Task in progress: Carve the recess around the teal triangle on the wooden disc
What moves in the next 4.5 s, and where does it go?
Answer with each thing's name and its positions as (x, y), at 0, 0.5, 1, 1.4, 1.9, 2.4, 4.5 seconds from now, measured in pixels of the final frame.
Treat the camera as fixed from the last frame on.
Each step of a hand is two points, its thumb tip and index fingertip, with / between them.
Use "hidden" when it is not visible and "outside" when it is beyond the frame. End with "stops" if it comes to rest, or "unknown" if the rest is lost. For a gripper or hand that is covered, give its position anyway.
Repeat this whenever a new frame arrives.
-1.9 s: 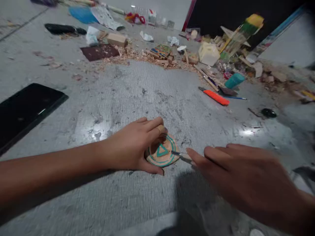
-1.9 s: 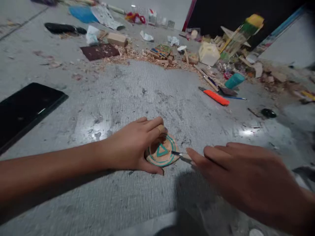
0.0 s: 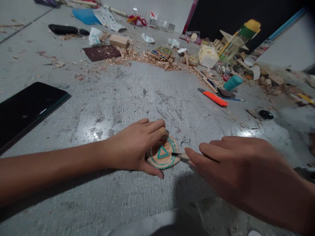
wooden disc with teal triangle: (163, 153) (163, 153) (163, 153) (163, 152) (155, 109) (143, 93) (161, 142)
wooden-handled carving chisel: (185, 157) (182, 157) (181, 156) (183, 139) (203, 104) (186, 126) (178, 139)
left hand: (166, 178)/(165, 142) (167, 179)/(164, 142) (168, 178)/(165, 142) (166, 178)/(166, 142) (149, 114)/(172, 110) (137, 97)/(158, 87) (169, 165)/(162, 131)
right hand: (201, 159)/(200, 164) (191, 170)/(189, 156) (191, 166)/(191, 162) (204, 151)/(195, 155) (209, 109)/(203, 103) (193, 127)/(184, 121) (192, 145)/(183, 141)

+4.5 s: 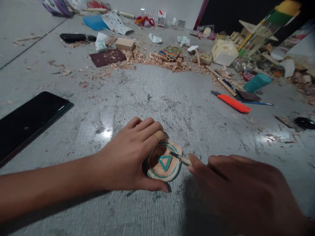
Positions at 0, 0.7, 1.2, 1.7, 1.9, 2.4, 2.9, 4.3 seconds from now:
wooden-handled carving chisel: (186, 161) (185, 160) (190, 160) (185, 158) (185, 161) (181, 161) (179, 163) (188, 167)
left hand: (172, 195)/(167, 146) (173, 195)/(167, 146) (174, 201)/(162, 148) (152, 184)/(173, 151) (156, 184)/(175, 139) (155, 182)/(172, 144) (168, 189)/(167, 153) (165, 192)/(168, 150)
right hand: (204, 174)/(192, 163) (197, 175)/(188, 162) (200, 166)/(200, 163) (203, 159)/(203, 166) (208, 161)/(203, 171) (196, 165)/(189, 162) (204, 163)/(210, 173) (195, 170)/(197, 175)

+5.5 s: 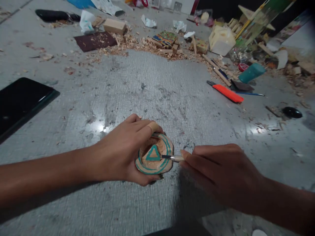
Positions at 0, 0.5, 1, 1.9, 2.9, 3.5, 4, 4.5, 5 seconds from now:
wooden-handled carving chisel: (178, 159) (184, 159) (178, 160) (186, 157) (186, 159) (181, 160) (175, 160) (174, 157) (172, 155)
left hand: (159, 180)/(162, 140) (162, 178)/(162, 137) (162, 177)/(161, 141) (164, 180)/(163, 142) (163, 181)/(161, 143) (163, 184)/(160, 147) (163, 183)/(161, 146) unknown
right hand: (188, 165)/(195, 174) (195, 163)/(202, 170) (193, 170)/(194, 180) (198, 160)/(195, 161) (192, 164)/(188, 164) (192, 157)/(213, 172) (193, 164)/(203, 180) (168, 152)/(201, 148) (180, 147)/(192, 150)

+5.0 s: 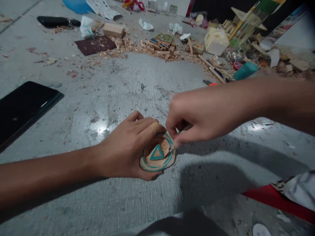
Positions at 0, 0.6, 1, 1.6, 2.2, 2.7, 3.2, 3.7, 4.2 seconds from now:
wooden disc with teal triangle: (157, 153) (158, 149) (157, 149) (158, 148) (157, 150) (157, 150) (157, 153) (158, 155) (161, 159)
wooden-handled carving chisel: (172, 148) (181, 152) (178, 154) (185, 150) (181, 153) (176, 153) (177, 151) (177, 150) (181, 157)
left hand: (162, 168)/(165, 138) (164, 171)/(164, 135) (164, 172)/(161, 137) (163, 170)/(162, 135) (166, 174)/(164, 139) (163, 173)/(161, 140) (159, 169)/(160, 140) (162, 169)/(162, 141) (164, 166)/(165, 141)
right hand: (179, 141)/(191, 143) (195, 154)/(205, 165) (198, 164)/(186, 169) (186, 151)/(185, 155) (194, 155)/(194, 160) (191, 154)/(201, 167) unknown

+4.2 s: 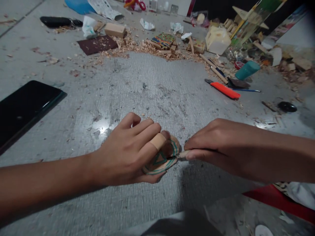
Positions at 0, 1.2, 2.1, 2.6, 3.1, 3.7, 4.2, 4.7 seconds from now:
wooden disc with teal triangle: (163, 157) (144, 99) (163, 116) (168, 124) (164, 127) (169, 135) (167, 136) (167, 128)
wooden-handled carving chisel: (183, 155) (198, 119) (207, 123) (205, 126) (202, 130) (192, 133) (194, 134) (194, 132)
left hand: (166, 165)/(166, 139) (134, 111)/(154, 102) (172, 134)/(168, 100) (179, 147)/(173, 103) (177, 147)/(168, 108) (167, 158)/(172, 115) (176, 167)/(181, 114) (185, 165)/(178, 96)
right hand: (186, 160)/(205, 161) (204, 121)/(194, 120) (211, 123)/(206, 124) unknown

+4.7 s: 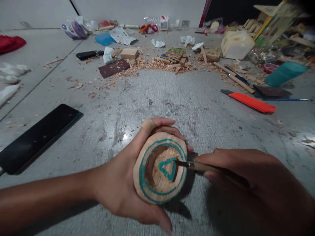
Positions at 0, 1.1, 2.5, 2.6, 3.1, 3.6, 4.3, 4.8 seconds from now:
wooden disc with teal triangle: (160, 168) (162, 168) (154, 161) (155, 163) (157, 163) (152, 153) (151, 158) (156, 161)
wooden-handled carving chisel: (203, 168) (195, 168) (190, 155) (192, 156) (190, 160) (179, 148) (194, 153) (189, 156)
left hand: (184, 233)/(178, 124) (180, 202)/(186, 148) (183, 200)/(173, 129) (182, 200)/(175, 131) (183, 204)/(179, 138) (181, 196)/(176, 127) (180, 212)/(172, 122) (155, 170)/(170, 124)
right hand: (204, 179)/(189, 173) (213, 186)/(194, 172) (196, 161)/(188, 159) (199, 162)/(189, 162) (198, 164)/(197, 176) (191, 159)/(182, 152) (197, 157)/(187, 149) (196, 161)/(186, 162)

